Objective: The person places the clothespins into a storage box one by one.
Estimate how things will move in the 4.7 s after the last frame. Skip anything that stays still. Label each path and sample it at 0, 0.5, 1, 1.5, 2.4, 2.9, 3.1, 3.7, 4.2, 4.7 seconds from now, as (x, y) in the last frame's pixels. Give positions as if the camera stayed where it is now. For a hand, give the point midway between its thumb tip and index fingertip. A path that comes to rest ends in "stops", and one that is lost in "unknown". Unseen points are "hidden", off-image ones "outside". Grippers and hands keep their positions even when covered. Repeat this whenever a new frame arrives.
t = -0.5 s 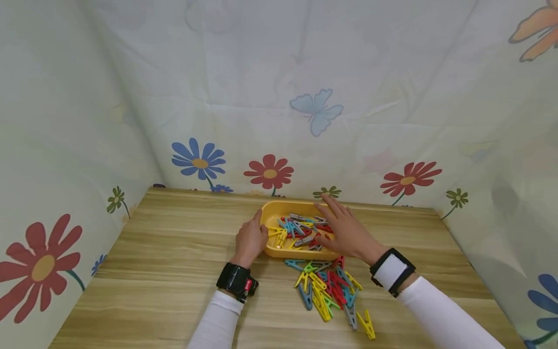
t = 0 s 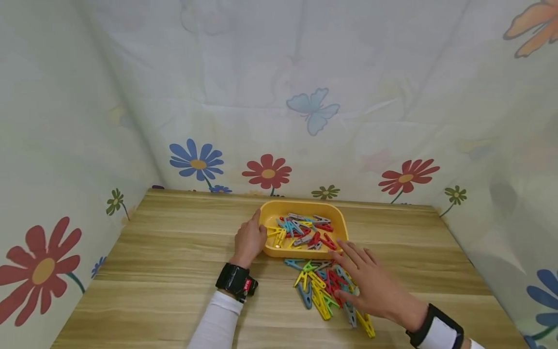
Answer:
gray clothespin: (350, 314) (351, 312) (351, 310) (351, 308) (353, 288) (346, 251) (344, 232) (317, 216) (306, 222) (306, 222)
right hand: (334, 269) (334, 312) (342, 320) (345, 322) (353, 301) (346, 257) (338, 235) (313, 218) (317, 219) (340, 251)

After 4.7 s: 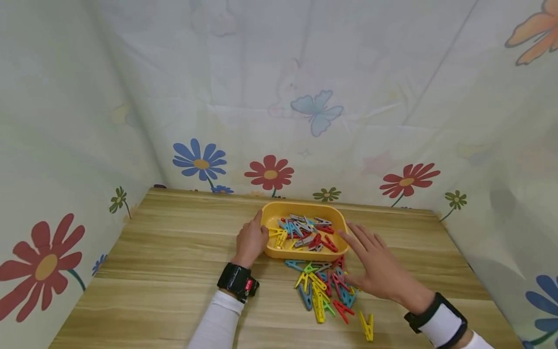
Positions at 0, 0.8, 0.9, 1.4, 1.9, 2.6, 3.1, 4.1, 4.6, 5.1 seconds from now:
yellow clothespin: (367, 327) (367, 327) (366, 326) (367, 331) (368, 312) (358, 243) (332, 221) (304, 223) stops
right hand: (341, 253) (359, 319) (359, 323) (362, 337) (364, 318) (354, 250) (328, 225) (308, 213) (318, 255) (318, 308)

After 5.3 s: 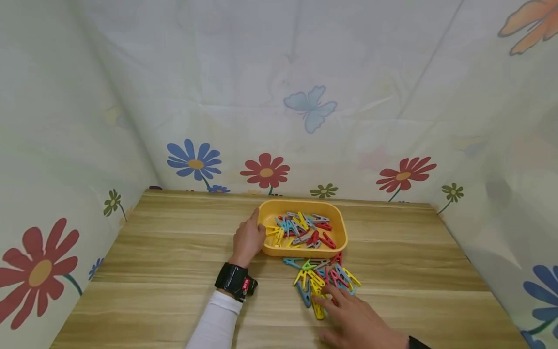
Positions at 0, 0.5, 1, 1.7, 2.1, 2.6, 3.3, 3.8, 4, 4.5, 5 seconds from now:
green clothespin: (326, 305) (326, 305) (328, 311) (330, 309) (338, 284) (330, 235) (304, 214) (300, 228) stops
right hand: (317, 312) (321, 316) (323, 313) (331, 308) (337, 280) (332, 239) (306, 214) (305, 211) (309, 212) (320, 246) (314, 301)

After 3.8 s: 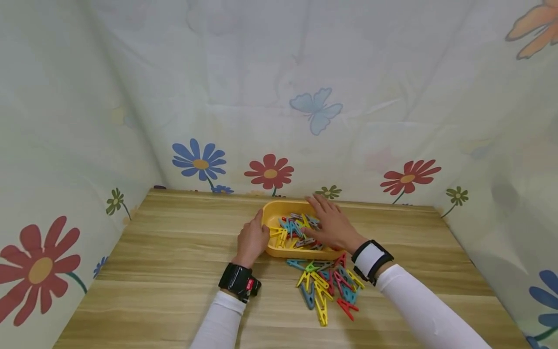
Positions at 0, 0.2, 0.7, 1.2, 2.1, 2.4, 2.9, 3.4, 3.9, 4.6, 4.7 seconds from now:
yellow clothespin: (322, 312) (322, 312) (322, 312) (322, 312) (321, 315) (325, 320) (333, 313) (338, 284) (338, 244) (316, 217) (313, 219)
right hand: (308, 212) (313, 213) (324, 247) (318, 302) (321, 323) (325, 328) (331, 320) (337, 291) (335, 249) (316, 219) (315, 219)

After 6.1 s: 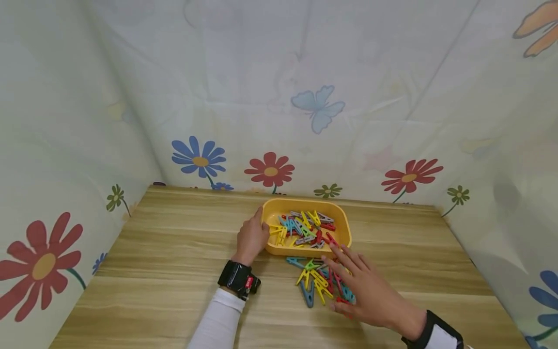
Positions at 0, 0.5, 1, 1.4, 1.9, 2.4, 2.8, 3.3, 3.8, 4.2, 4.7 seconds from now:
blue clothespin: hidden hidden (345, 278) (345, 278) (344, 278) (347, 282) (357, 252) (345, 215) (319, 213) (316, 229) (316, 229)
right hand: (329, 278) (331, 301) (330, 297) (332, 299) (339, 293) (346, 281) (350, 250) (337, 215) (316, 212) (310, 203) (323, 216)

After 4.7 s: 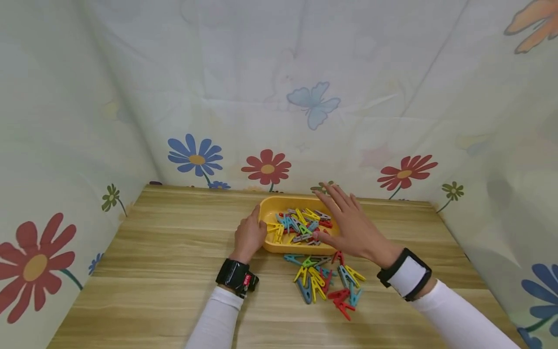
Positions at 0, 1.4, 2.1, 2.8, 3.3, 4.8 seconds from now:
yellow clothespin: (316, 290) (315, 287) (318, 298) (321, 300) (323, 296) (309, 214)
right hand: (319, 213) (312, 295) (317, 297) (321, 296) (324, 293) (317, 225)

